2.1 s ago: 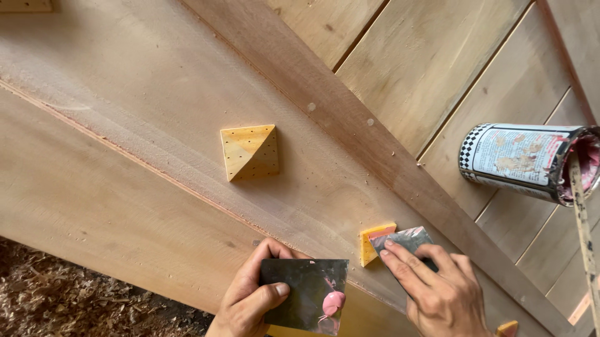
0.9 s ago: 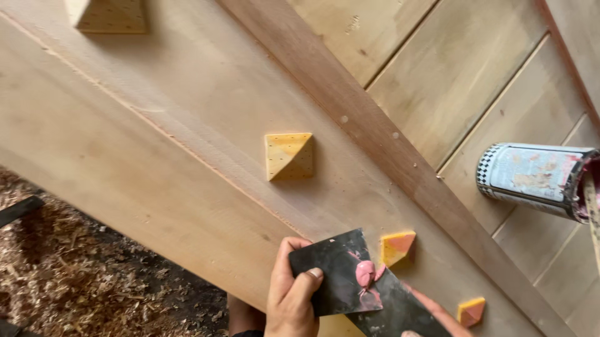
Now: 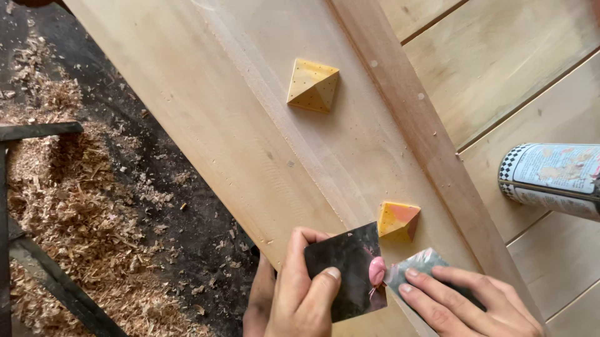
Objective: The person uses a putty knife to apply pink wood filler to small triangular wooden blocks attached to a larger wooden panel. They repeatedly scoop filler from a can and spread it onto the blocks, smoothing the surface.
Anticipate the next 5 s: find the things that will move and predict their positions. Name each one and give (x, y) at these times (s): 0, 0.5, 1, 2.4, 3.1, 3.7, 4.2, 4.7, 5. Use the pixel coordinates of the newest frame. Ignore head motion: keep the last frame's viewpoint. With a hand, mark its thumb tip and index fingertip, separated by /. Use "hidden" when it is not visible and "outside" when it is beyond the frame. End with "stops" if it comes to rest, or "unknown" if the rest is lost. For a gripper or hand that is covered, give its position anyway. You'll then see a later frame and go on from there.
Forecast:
dark metal plate with pink filler blob: (345, 273) (294, 276) (268, 277) (260, 279) (257, 277) (260, 277) stops
gray metal putty scraper with smeared edge: (434, 290) (440, 321) (410, 272) (398, 273) (402, 270) (401, 262) (391, 260) (429, 250) (409, 245)
left hand: (329, 273)/(329, 249) (281, 282)/(277, 258) (256, 283)/(255, 262) (250, 281)/(252, 263) (249, 278)/(251, 261) (250, 277)/(252, 260) stops
right hand: (437, 316)/(410, 283) (471, 335)/(443, 298) (392, 297)/(385, 259) (378, 296)/(374, 262) (381, 289)/(382, 260) (385, 288)/(375, 263) (369, 279)/(370, 257) (410, 251)/(426, 241) (390, 239)/(410, 232)

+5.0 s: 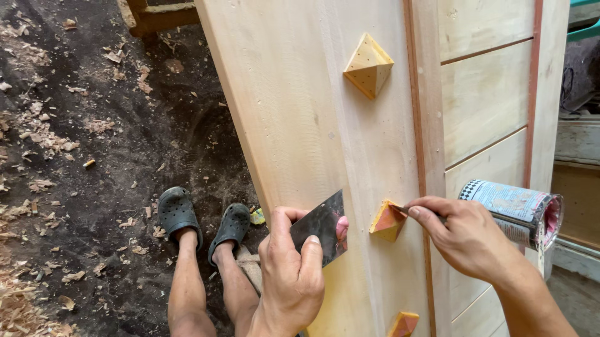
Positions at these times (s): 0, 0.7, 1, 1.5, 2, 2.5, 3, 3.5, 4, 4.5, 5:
dark metal plate with pink filler blob: (319, 232) (335, 239) (352, 272) outside (547, 305) (403, 3) (422, 16) (391, 31) (376, 24) (387, 28) (384, 34)
gray metal putty scraper with smeared edge: (419, 213) (427, 241) (397, 315) outside outside (409, 152) (416, 149) (386, 149) (397, 133) (393, 131) (386, 165)
left hand: (309, 235)/(308, 219) (318, 236)/(314, 218) (332, 274)/(326, 249) outside (549, 289)/(529, 239) outside outside/(412, 5) (386, 5)/(383, 30) outside/(368, 25) (384, 4)/(377, 34) (378, 12)/(376, 38)
right hand: (410, 208)/(413, 206) (461, 233)/(424, 222) (431, 315)/(390, 281) outside outside (420, 152)/(401, 144) (418, 150)/(413, 145) (386, 155)/(384, 145) (395, 137)/(393, 127) (391, 134)/(389, 127) (384, 169)/(381, 158)

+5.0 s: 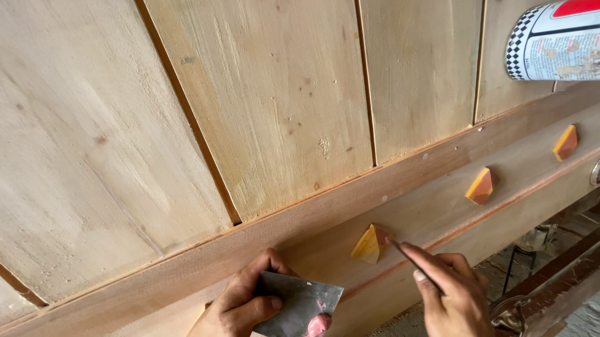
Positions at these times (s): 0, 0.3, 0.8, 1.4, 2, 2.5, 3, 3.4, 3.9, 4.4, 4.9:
dark metal plate with pink filler blob: (295, 307) (296, 304) (292, 307) (319, 288) outside outside (352, 335) (350, 330) outside (360, 330) (366, 327)
gray metal putty scraper with smeared edge: (416, 267) (406, 263) (404, 264) (411, 309) (443, 296) (447, 245) (412, 257) (408, 259) (415, 278) (420, 260) (417, 255)
left hand: (270, 311)/(288, 284) (273, 309)/(289, 280) (266, 308)/(283, 284) (296, 296)/(282, 274) outside/(296, 330) outside (339, 336)/(328, 328) (337, 332)/(327, 322) outside/(329, 325) (346, 333)/(340, 322) (350, 327)/(346, 318)
right hand: (417, 272)/(407, 246) (407, 274)/(402, 241) (413, 275)/(401, 248) (415, 324)/(387, 288) (455, 308)/(425, 298) (462, 247)/(421, 240) (425, 257)/(388, 253) (427, 261)/(389, 249) (432, 275)/(388, 268) (432, 262)/(394, 259) (441, 258)/(401, 247)

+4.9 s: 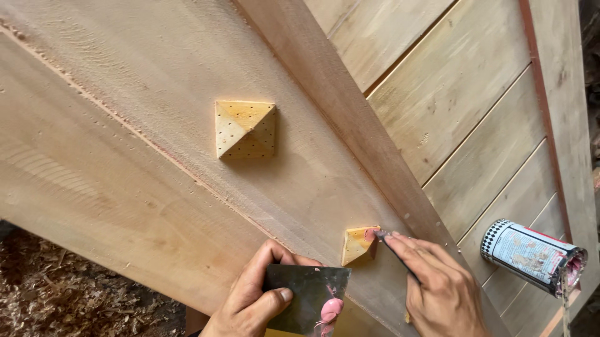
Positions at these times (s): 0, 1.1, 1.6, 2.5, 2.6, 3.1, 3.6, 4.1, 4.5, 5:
dark metal plate with pink filler blob: (305, 300) (316, 305) (318, 309) (320, 309) (317, 308) (312, 277) (298, 268) (278, 300) (276, 334) outside
gray metal putty scraper with smeared edge: (398, 255) (407, 271) (395, 269) (410, 263) (406, 262) (410, 282) (367, 293) (382, 295) (371, 329) (409, 295)
left hand: (280, 294)/(290, 274) (291, 299)/(306, 278) (293, 304)/(305, 280) (294, 307)/(304, 282) (293, 307)/(303, 281) (297, 275)/(292, 254) (276, 268)/(264, 244) (261, 308)/(250, 285) outside outside
right hand: (417, 269)/(392, 237) (420, 283)/(390, 255) (376, 280)/(382, 248) (389, 275)/(386, 252) (393, 273)/(390, 248) (412, 292)/(398, 265) (369, 277)/(367, 257) (376, 324)/(360, 296) outside/(367, 314) (391, 311)/(375, 289)

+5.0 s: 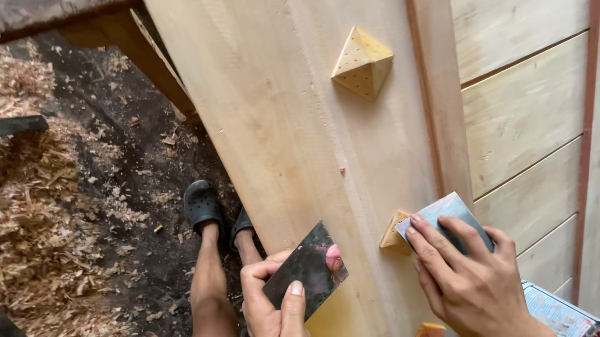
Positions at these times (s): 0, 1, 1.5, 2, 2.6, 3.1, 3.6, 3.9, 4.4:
dark metal plate with pink filler blob: (306, 272) (312, 272) (313, 273) (317, 274) (318, 274) (322, 271) (339, 246) (368, 231) (390, 182)
gray metal putty scraper with smeared edge: (444, 232) (444, 247) (448, 255) (448, 265) (442, 257) (446, 254) (404, 279) (432, 255) (461, 242)
left hand: (294, 279)/(281, 271) (303, 289)/(297, 271) (301, 288)/(296, 267) (309, 288)/(306, 273) (312, 286)/(310, 271) (313, 282)/(310, 265) (319, 247)/(306, 224) (343, 228)/(335, 203) (380, 178)/(362, 158)
right hand: (419, 257)/(411, 225) (427, 276)/(413, 248) (429, 280)/(417, 257) (425, 285)/(416, 251) (424, 283)/(409, 260) (424, 277)/(414, 243) (421, 288)/(389, 251) (421, 278)/(428, 246) (441, 251)/(459, 223)

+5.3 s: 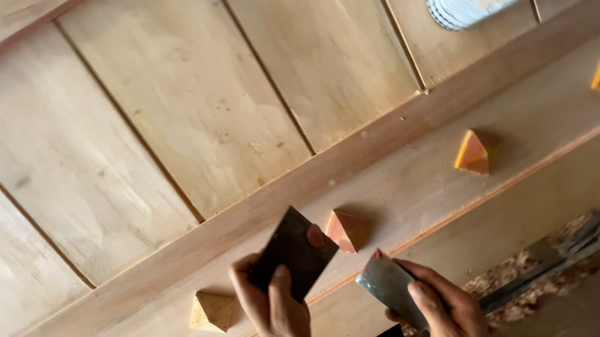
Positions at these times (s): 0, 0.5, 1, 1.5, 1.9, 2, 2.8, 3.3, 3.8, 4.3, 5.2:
dark metal plate with pink filler blob: (293, 255) (315, 225) (299, 223) (301, 249) (307, 254) (308, 254) (301, 242) (297, 255) (336, 278) (341, 288) (337, 285)
gray metal putty scraper with smeared edge: (394, 289) (372, 270) (382, 273) (379, 283) (376, 276) (370, 275) (408, 304) (402, 220) (380, 216) (372, 208) (368, 216)
left hand: (280, 271)/(262, 256) (301, 234)/(296, 217) (287, 231)/(283, 216) (289, 252)/(292, 236) (297, 258)/(300, 241) (298, 258)/(300, 244) (292, 248)/(293, 229) (288, 270)/(276, 259) (331, 294)/(315, 292) (334, 302)/(319, 297) (328, 297)/(314, 292)
right hand: (412, 284)/(396, 267) (375, 264)/(377, 244) (383, 277)/(395, 247) (379, 284)/(379, 267) (374, 277)/(374, 254) (366, 283)/(366, 253) (439, 307)/(411, 280) (396, 247)/(379, 214) (376, 237)/(357, 223) (365, 229)/(351, 215) (364, 234)/(347, 218)

